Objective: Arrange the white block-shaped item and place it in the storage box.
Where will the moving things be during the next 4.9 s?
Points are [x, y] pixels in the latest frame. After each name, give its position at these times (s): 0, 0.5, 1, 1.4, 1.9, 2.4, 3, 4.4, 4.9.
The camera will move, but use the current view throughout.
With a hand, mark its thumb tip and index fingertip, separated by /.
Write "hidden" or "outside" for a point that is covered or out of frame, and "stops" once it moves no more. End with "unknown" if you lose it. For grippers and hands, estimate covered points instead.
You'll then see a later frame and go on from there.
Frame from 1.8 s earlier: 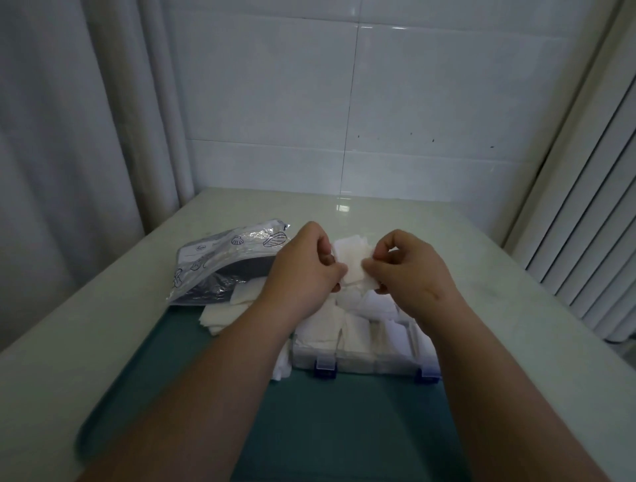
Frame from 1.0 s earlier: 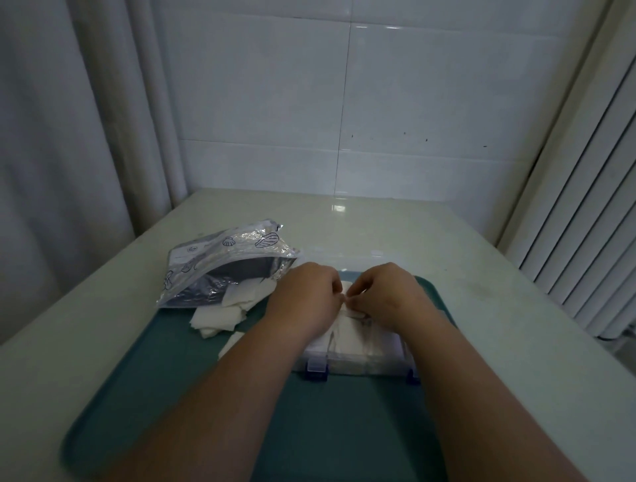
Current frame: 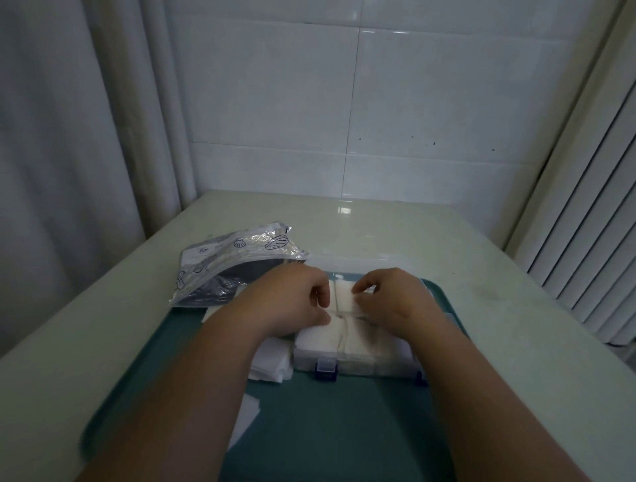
stack of white cotton pads: [270, 360] [267, 364] [277, 355] [248, 284] [209, 264] [212, 264] [233, 255] [302, 248] [299, 263]
stack of white cotton pads: [243, 416] [243, 416] [243, 416] [243, 416] [243, 416] [216, 419] [279, 309] [321, 252] [304, 250]
left hand: [329, 317]/[327, 306] [274, 369]/[289, 342] [274, 378]/[273, 344] [277, 286]/[262, 268] [229, 253]/[225, 244] [230, 254]/[228, 244] [236, 251]/[242, 244] [317, 223]/[313, 233] [311, 244]/[312, 235]
right hand: [359, 289]/[350, 284] [349, 274]/[339, 275] [346, 276]/[338, 277] [320, 290]/[310, 291] [234, 352]/[229, 345] [215, 415]/[210, 376] [267, 314]/[282, 274] [317, 258]/[341, 245] [291, 299]/[312, 217]

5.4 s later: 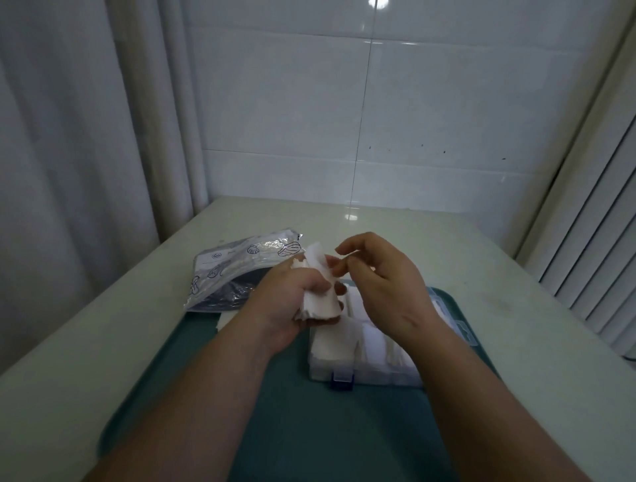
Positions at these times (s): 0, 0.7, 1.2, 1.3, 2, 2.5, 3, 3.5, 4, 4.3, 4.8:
stack of white cotton pads: [322, 278] [333, 274] [321, 279] [324, 279] [331, 277] [328, 270] [334, 281] [329, 283] [333, 271] [340, 270] [352, 257]
left hand: [328, 287]/[343, 266] [329, 261]/[342, 253] [322, 281]/[339, 247] [327, 280]/[338, 248] [326, 251]/[346, 253] [312, 240]/[345, 242] [324, 240]/[350, 256] [326, 243]/[347, 260] [309, 235]/[349, 259] [319, 242]/[354, 261] [324, 252]/[329, 251]
right hand: [350, 253]/[334, 248] [347, 246]/[354, 249] [329, 278]/[334, 236] [308, 311]/[321, 225] [306, 311]/[329, 248] [315, 291]/[343, 271] [309, 318]/[339, 276] [310, 319]/[327, 269] [319, 303]/[342, 263] [327, 298]/[347, 263] [338, 281]/[366, 251]

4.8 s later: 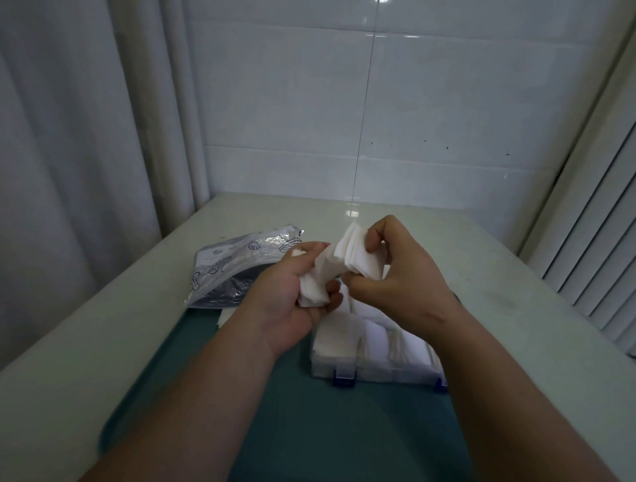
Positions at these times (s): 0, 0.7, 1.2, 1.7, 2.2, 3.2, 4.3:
stack of white cotton pads: [312, 284] [310, 288] [310, 292] [306, 300] [328, 256] hidden [354, 276]
stack of white cotton pads: [355, 252] [358, 250] [354, 257] [351, 259] [375, 259] [402, 307] [404, 307]
left hand: [326, 247]/[331, 247] [330, 246]/[341, 258] [333, 259]/[334, 267] [336, 269]/[329, 269] [366, 250]/[350, 251] [400, 306]/[398, 295] [355, 227]/[375, 253]
right hand: [340, 277]/[369, 247] [343, 268]/[372, 243] [335, 277]/[360, 250] [357, 256]/[365, 227] [370, 263]/[373, 255] [413, 312]/[409, 299] [412, 265]/[397, 260]

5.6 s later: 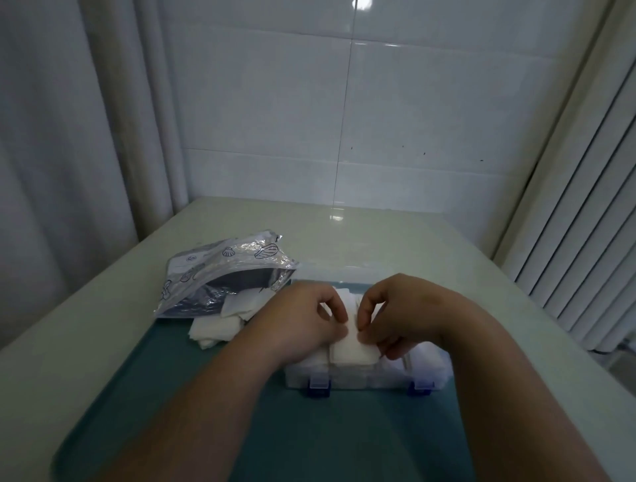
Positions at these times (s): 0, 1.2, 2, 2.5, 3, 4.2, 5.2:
stack of white cotton pads: [353, 335] [348, 347] [333, 355] stops
loose bunch of white cotton pads: [227, 320] [227, 320] [227, 320] [244, 306] [253, 307] [245, 298] [248, 270]
silver foil bag: [223, 274] [223, 274] [223, 274] [223, 274] [228, 271] [259, 267] [272, 274]
left hand: [348, 327]/[346, 322] [311, 326]/[319, 316] [304, 327]/[318, 320] [256, 336]/[248, 297] [237, 317]/[248, 304] [234, 301]/[255, 302] [264, 282]/[273, 269]
right hand: [364, 336]/[361, 331] [351, 350]/[349, 335] [339, 350]/[323, 332] [329, 307]/[317, 306] [323, 308]/[313, 310] [312, 289]/[294, 268] [314, 296]/[287, 285]

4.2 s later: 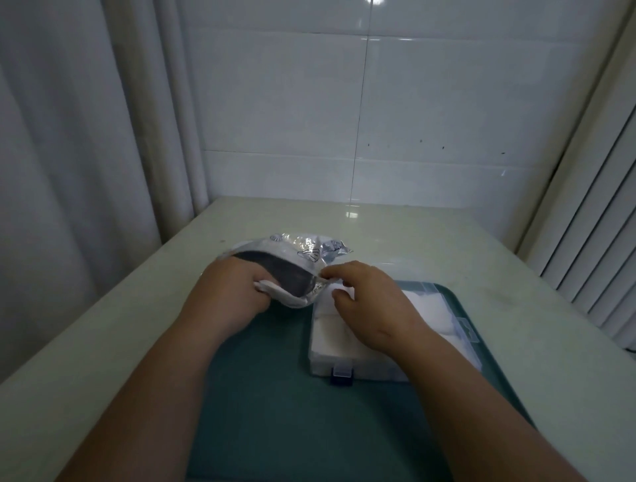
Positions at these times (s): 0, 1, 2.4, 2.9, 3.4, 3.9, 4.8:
loose bunch of white cotton pads: [279, 292] [286, 264] [324, 286] [313, 300] [320, 302] [332, 301] [316, 280]
silver foil bag: [287, 263] [300, 270] [257, 269] stops
left hand: [262, 297]/[281, 297] [291, 278]/[299, 265] [321, 263]/[322, 246] [311, 265]/[314, 272] [317, 278]/[320, 286] [334, 280]/[337, 280] [295, 242]/[294, 252]
right hand: [336, 285]/[318, 264] [338, 291]/[311, 281] [341, 259]/[340, 262] [379, 243]/[367, 239] [363, 243]/[360, 238] [361, 252]/[359, 251] [334, 279]/[334, 276]

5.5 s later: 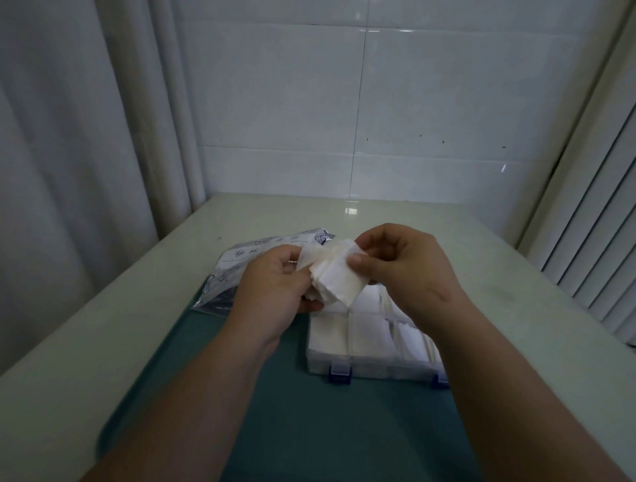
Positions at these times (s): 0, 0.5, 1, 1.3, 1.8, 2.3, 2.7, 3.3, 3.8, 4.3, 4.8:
loose bunch of white cotton pads: [332, 271] [329, 270] [327, 298] [326, 302] [330, 300] [325, 308] [325, 310] [309, 271] [307, 275] [306, 274] [311, 279]
left hand: [316, 265]/[325, 255] [301, 243]/[321, 241] [313, 259]/[321, 269] [305, 264]/[316, 256] [315, 270]/[321, 268] [302, 279]/[318, 266] [305, 270]/[318, 269] [318, 241]/[314, 243] [301, 241]/[306, 242] [303, 238]/[311, 242] [338, 271]/[335, 240]
right hand: [348, 256]/[352, 247] [339, 258]/[346, 237] [320, 313]/[324, 269] [318, 310]/[322, 275] [314, 315]/[323, 273] [315, 309]/[320, 282] [317, 306]/[320, 282] [319, 278]/[329, 269] [304, 289]/[310, 273] [303, 292]/[309, 280] [306, 318]/[318, 255]

